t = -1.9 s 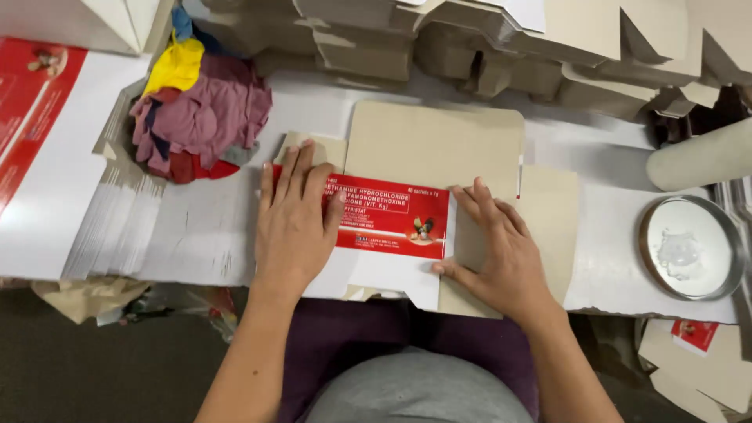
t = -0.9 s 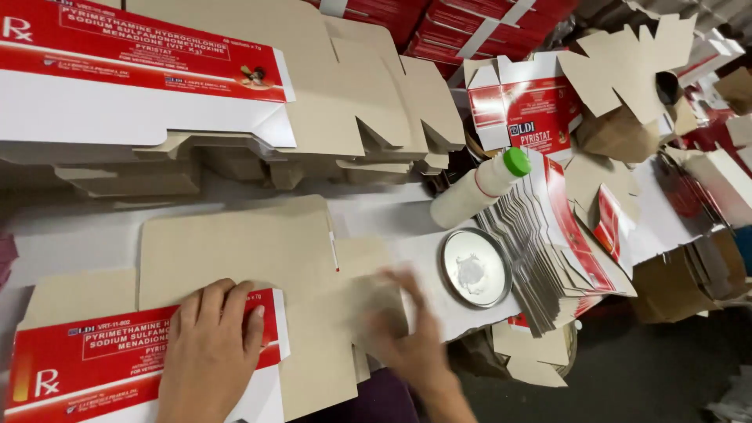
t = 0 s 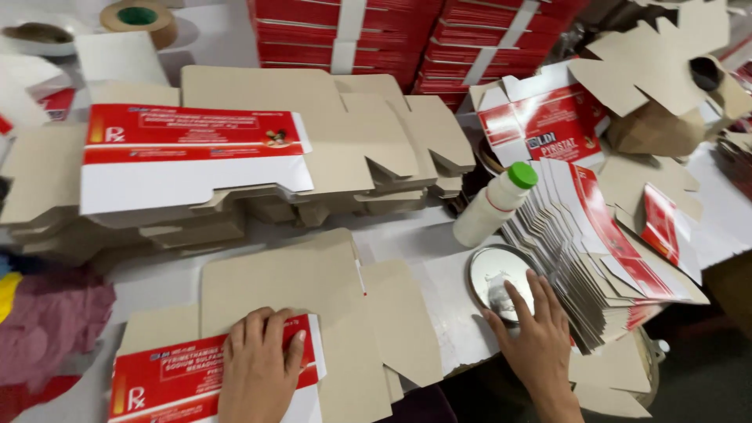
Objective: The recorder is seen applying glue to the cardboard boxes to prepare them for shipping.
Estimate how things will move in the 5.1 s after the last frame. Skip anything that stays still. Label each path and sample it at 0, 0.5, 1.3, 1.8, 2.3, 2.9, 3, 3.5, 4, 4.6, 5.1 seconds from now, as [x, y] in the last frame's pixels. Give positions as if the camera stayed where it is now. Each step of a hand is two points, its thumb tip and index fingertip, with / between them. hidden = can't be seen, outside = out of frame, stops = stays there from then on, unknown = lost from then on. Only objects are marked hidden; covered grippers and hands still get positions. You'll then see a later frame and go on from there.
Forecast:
red and white flat medicine carton: [276, 347] [285, 350] [280, 349] [279, 347] [281, 348] [281, 346] [283, 347] [282, 349] [282, 347] [259, 358] [257, 349]
right hand: [487, 312]/[509, 283] [475, 302]/[498, 279] [326, 341]/[307, 319] [346, 389]/[318, 370] [350, 399]/[320, 381] [331, 349]/[310, 320] [327, 347]/[307, 321] [340, 384]/[316, 360] [429, 336]/[438, 289] [321, 346]/[314, 298] [298, 397]/[314, 291]

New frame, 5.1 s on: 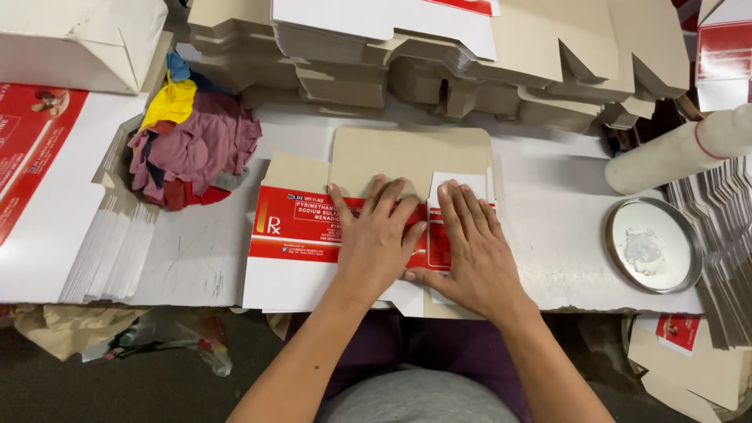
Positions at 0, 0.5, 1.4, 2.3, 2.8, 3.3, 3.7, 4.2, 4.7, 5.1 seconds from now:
red and white flat medicine carton: [376, 226] [374, 229] [367, 237] [366, 238] [352, 270] [456, 248] [460, 242] [461, 244] [404, 229] [393, 224]
stack of folded red and white cartons: hidden hidden hidden [366, 243] [352, 273] [456, 242] [464, 236] [469, 237] [403, 233] [393, 229]
left hand: [422, 225]/[413, 203] [439, 249]/[424, 196] [375, 244]/[391, 214] [279, 219]/[241, 177] unknown
right hand: [404, 281]/[447, 189] [445, 233]/[457, 183] [439, 240]/[450, 193] [449, 237]/[499, 188] [432, 260]/[463, 197] [569, 274]/[624, 191] [530, 268]/[567, 207] [529, 273]/[584, 214] [497, 233]/[573, 183] [483, 224]/[537, 171]

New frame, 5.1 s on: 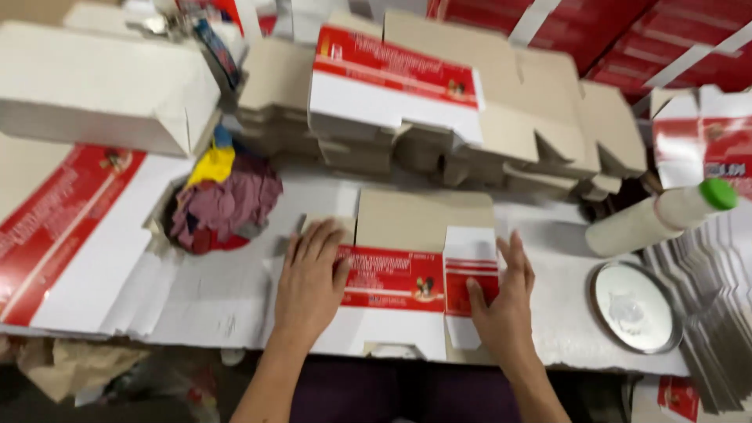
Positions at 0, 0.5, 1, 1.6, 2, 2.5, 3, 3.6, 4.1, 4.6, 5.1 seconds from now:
left hand: [347, 260]/[338, 231] [364, 270]/[351, 247] [369, 275]/[351, 249] [370, 280]/[350, 250] [372, 282]/[351, 250] [371, 283]/[351, 250] [373, 291]/[362, 246] [377, 287]/[366, 243] [432, 296]/[426, 252] [425, 371]/[421, 335] [355, 273]/[341, 245]
right hand: [475, 280]/[519, 233] [419, 328]/[467, 247] [418, 330]/[459, 249] [416, 331]/[453, 253] [415, 336]/[455, 253] [418, 329]/[450, 255] [445, 296]/[465, 247] [421, 331]/[474, 242] [451, 295]/[459, 251] [437, 304]/[466, 250] [441, 300]/[462, 254]

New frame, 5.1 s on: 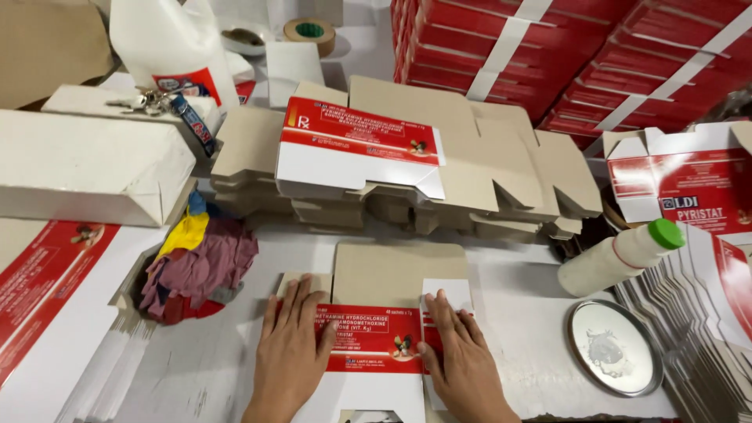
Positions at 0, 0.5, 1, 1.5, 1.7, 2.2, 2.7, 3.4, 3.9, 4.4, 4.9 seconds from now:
red and white flat medicine carton: [411, 143] [411, 143] [411, 143] [420, 153] [421, 164] [393, 333] stops
left hand: [333, 322]/[319, 293] [334, 322]/[316, 285] [336, 322]/[318, 281] [338, 328]/[324, 284] [338, 327]/[320, 288] [206, 301]/[245, 279] [314, 315]/[307, 288] [324, 309]/[313, 290] stops
right hand: [422, 343]/[439, 294] [431, 337]/[447, 291] [437, 316]/[451, 266] [452, 210]/[433, 161] [452, 215]/[441, 169] [428, 399]/[422, 392] [409, 354]/[431, 295] [404, 345]/[427, 291] stops

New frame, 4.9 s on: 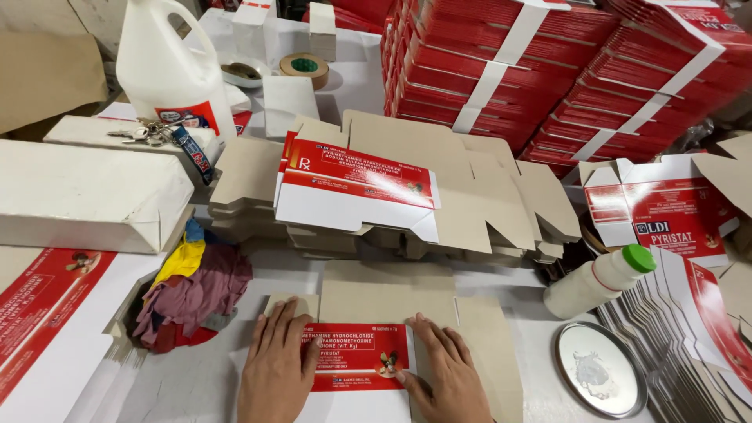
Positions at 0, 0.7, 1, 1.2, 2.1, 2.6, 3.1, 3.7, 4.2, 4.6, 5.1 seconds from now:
left hand: [314, 340]/[304, 315] [314, 342]/[304, 315] [313, 342]/[303, 316] [314, 341]/[304, 316] [317, 337]/[306, 315] [329, 338]/[316, 320] [334, 341]/[317, 320] [406, 344]/[398, 318] [403, 345]/[394, 322] [406, 342]/[398, 317] [407, 345]/[401, 322]
right hand: [399, 373]/[419, 320] [397, 373]/[418, 320] [399, 374]/[421, 319] [398, 372]/[421, 318] [417, 363]/[420, 318] [405, 389]/[432, 305] [403, 399]/[432, 303] [447, 387]/[492, 322] [579, 388]/[604, 361] [566, 376]/[581, 351] [437, 360]/[421, 332]

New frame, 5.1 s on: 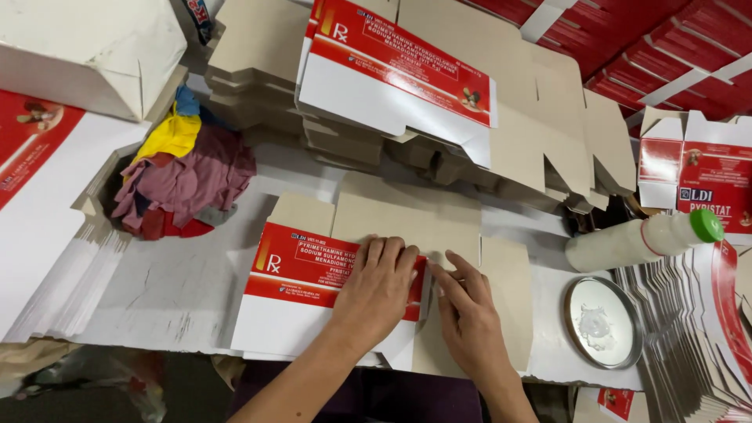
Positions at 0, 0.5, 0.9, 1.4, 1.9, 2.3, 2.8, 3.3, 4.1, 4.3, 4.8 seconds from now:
red and white flat medicine carton: [391, 282] [391, 277] [392, 277] [394, 277] [369, 276] [369, 271] [372, 270] [370, 269] [371, 271] [369, 276] [373, 279]
left hand: [412, 274]/[409, 249] [412, 274]/[409, 248] [414, 273]/[410, 247] [409, 272]/[408, 245] [408, 274]/[409, 251] [414, 275]/[409, 251] [417, 275]/[412, 252] [434, 384]/[421, 320] [357, 282]/[379, 242] [421, 295]/[426, 261] [430, 311]/[427, 256]
right hand: [442, 294]/[431, 264] [444, 333]/[425, 300] [442, 345]/[424, 311] [509, 331]/[537, 300] [432, 301]/[448, 257] [414, 305]/[448, 248] [393, 347]/[451, 250] [444, 288]/[457, 244] [398, 326]/[457, 246] [413, 313]/[459, 250] [481, 183]/[537, 116]

